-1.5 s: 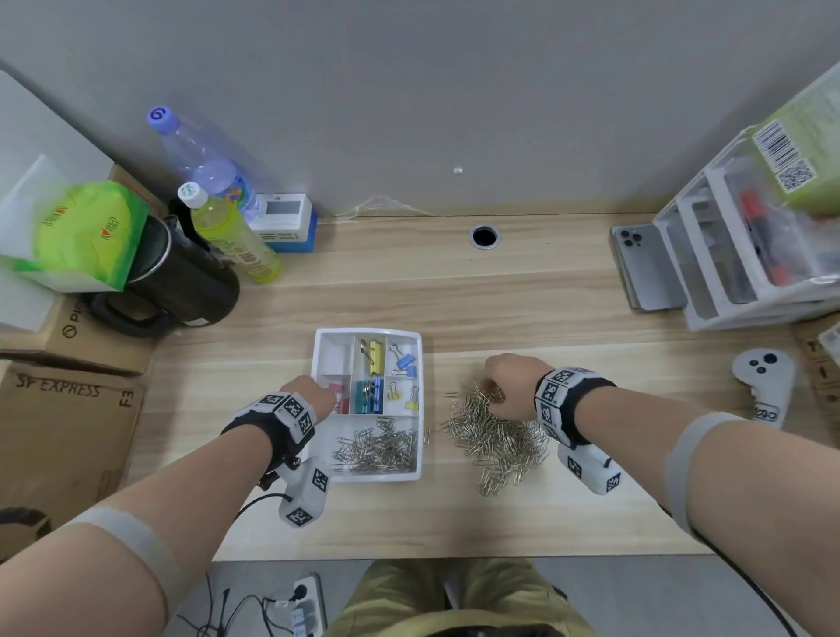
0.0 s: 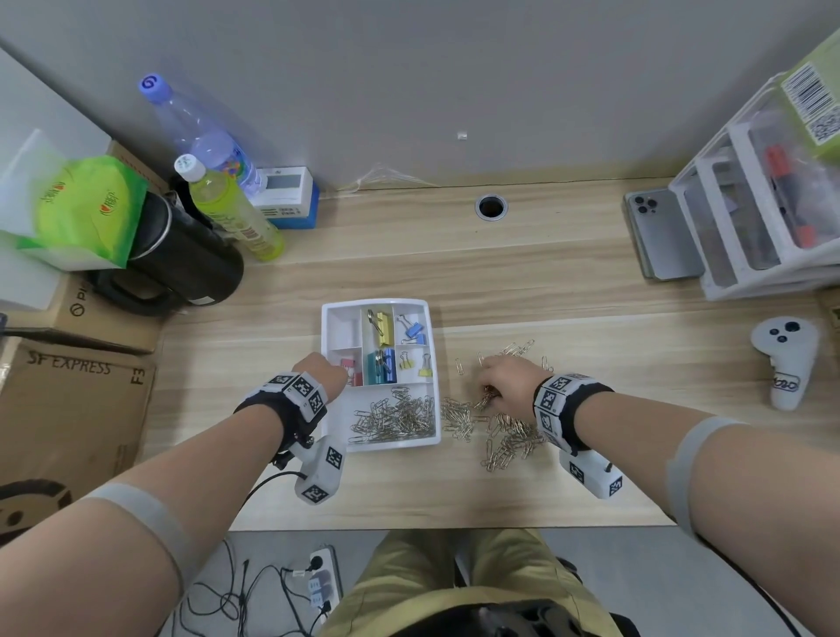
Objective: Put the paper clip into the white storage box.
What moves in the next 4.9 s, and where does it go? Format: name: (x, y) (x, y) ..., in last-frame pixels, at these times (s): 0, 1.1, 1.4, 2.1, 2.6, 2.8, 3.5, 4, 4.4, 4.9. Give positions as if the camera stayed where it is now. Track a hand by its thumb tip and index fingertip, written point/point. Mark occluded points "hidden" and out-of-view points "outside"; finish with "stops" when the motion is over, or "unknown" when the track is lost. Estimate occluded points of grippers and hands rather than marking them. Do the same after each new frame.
bunch of silver paper clips: (499, 423) (509, 378) (509, 378) (497, 405) (502, 414) (503, 405) (509, 397) (513, 391) (508, 408) (503, 409)
right hand: (491, 405)/(480, 395) (403, 426)/(394, 429) (428, 371)/(422, 377) (446, 419)/(446, 414) (463, 430)/(455, 419) (467, 435)/(465, 442) (502, 441)/(505, 446) (510, 461)/(510, 459) (510, 434)/(489, 390) (515, 431)/(470, 394)

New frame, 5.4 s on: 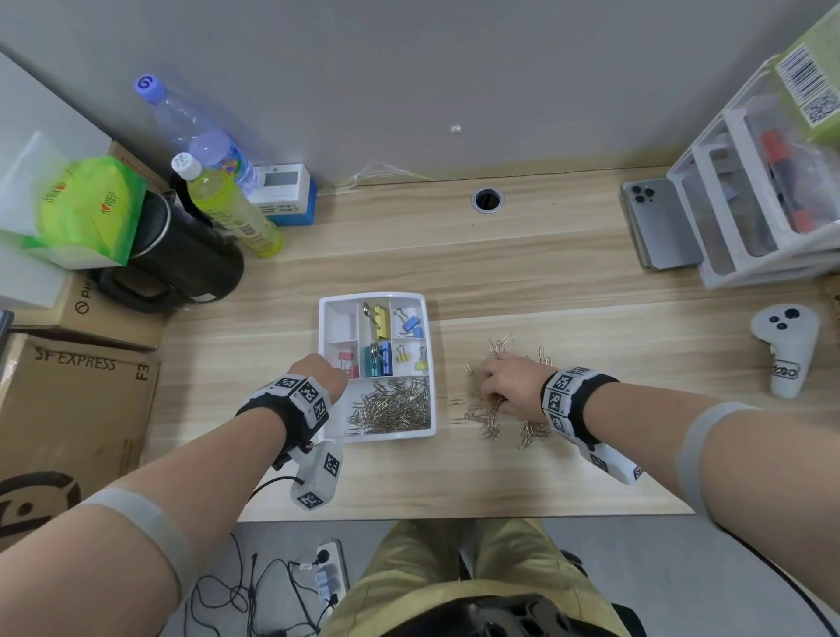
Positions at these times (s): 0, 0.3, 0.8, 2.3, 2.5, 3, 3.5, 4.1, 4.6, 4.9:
bunch of silver paper clips: (495, 405) (500, 403) (435, 388) (509, 403) (498, 404) (490, 405) (489, 403) (419, 396) (408, 400) (494, 405)
right hand: (505, 405)/(493, 405) (506, 397)/(498, 405) (427, 402)/(423, 403) (552, 448)/(508, 366) (525, 440)/(492, 376) (502, 424)/(486, 392) (505, 399)/(496, 402) (413, 404)/(405, 401) (401, 394)/(389, 395) (482, 354)/(479, 354)

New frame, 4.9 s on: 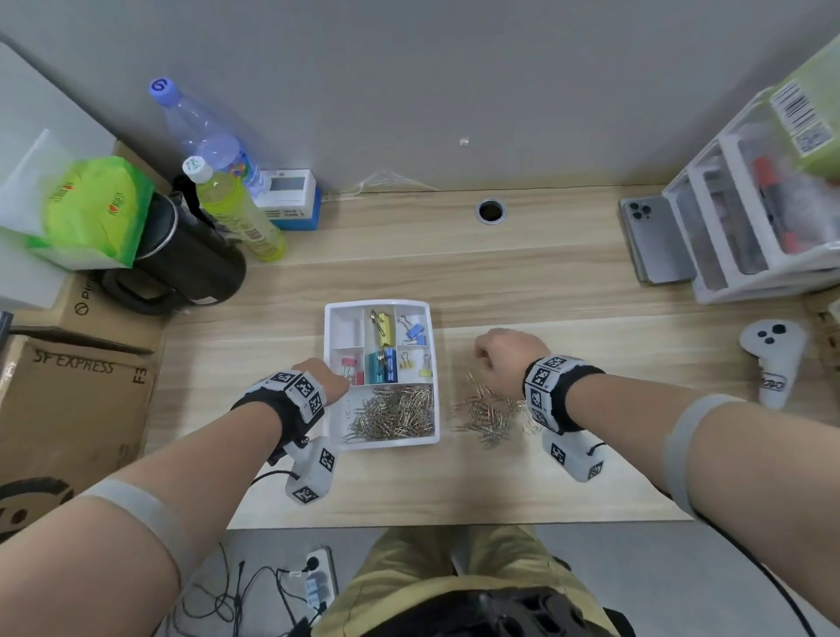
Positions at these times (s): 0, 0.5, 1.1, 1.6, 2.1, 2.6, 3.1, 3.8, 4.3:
bunch of silver paper clips: (490, 414) (490, 414) (490, 414) (490, 414) (492, 406) (482, 412) (479, 415) (489, 407) (422, 403)
right hand: (487, 363)/(483, 363) (526, 371)/(506, 374) (549, 375)/(530, 384) (545, 428)/(547, 439) (514, 419)/(503, 375) (490, 446)/(465, 385) (478, 426)/(460, 399) (496, 412)/(486, 412) (412, 411)/(403, 406)

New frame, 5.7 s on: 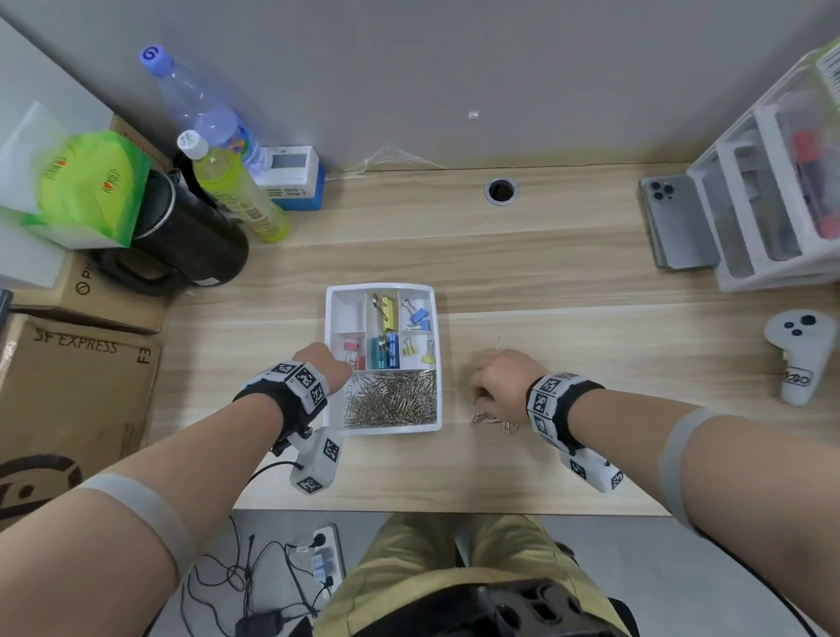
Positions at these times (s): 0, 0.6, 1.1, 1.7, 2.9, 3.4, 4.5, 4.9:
bunch of silver paper clips: (491, 411) (497, 404) (501, 401) (498, 400) (498, 405) (474, 384) (498, 407) (502, 407)
right hand: (482, 395)/(482, 398) (488, 402)/(486, 367) (553, 387)/(531, 362) (515, 435)/(483, 372) (504, 405)/(496, 406) (471, 393)/(460, 397) (510, 397)/(493, 358) (522, 397)/(503, 376)

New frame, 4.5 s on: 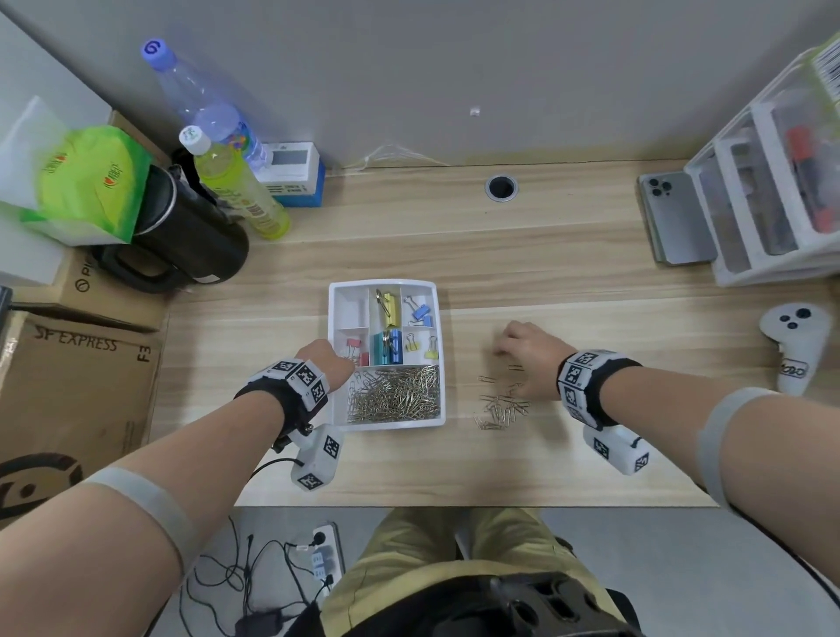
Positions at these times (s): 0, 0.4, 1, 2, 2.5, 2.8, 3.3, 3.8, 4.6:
bunch of silver paper clips: (500, 402) (505, 401) (497, 405) (493, 401) (465, 379) (409, 390) (509, 412) (510, 408) (508, 417)
right hand: (512, 392)/(495, 354) (525, 391)/(505, 371) (491, 436)/(489, 386) (506, 405)/(506, 408) (469, 384)/(464, 385) (406, 397)/(398, 392) (519, 365)/(504, 368) (524, 407)/(502, 395) (513, 377)/(503, 382)

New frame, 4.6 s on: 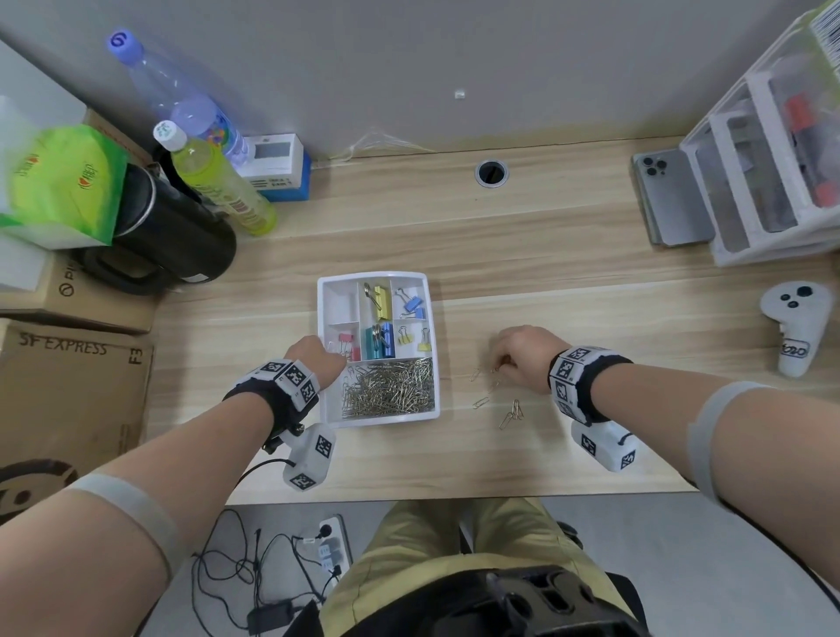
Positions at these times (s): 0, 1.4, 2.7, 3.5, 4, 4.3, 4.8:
bunch of silver paper clips: (504, 407) (498, 408) (490, 405) (495, 387) (496, 389) (496, 389) (453, 364)
right hand: (508, 367)/(498, 372) (499, 413)/(499, 413) (492, 415)/(484, 410) (501, 389)/(502, 396) (504, 393)/(504, 397) (503, 396)/(502, 398) (454, 370)/(452, 365)

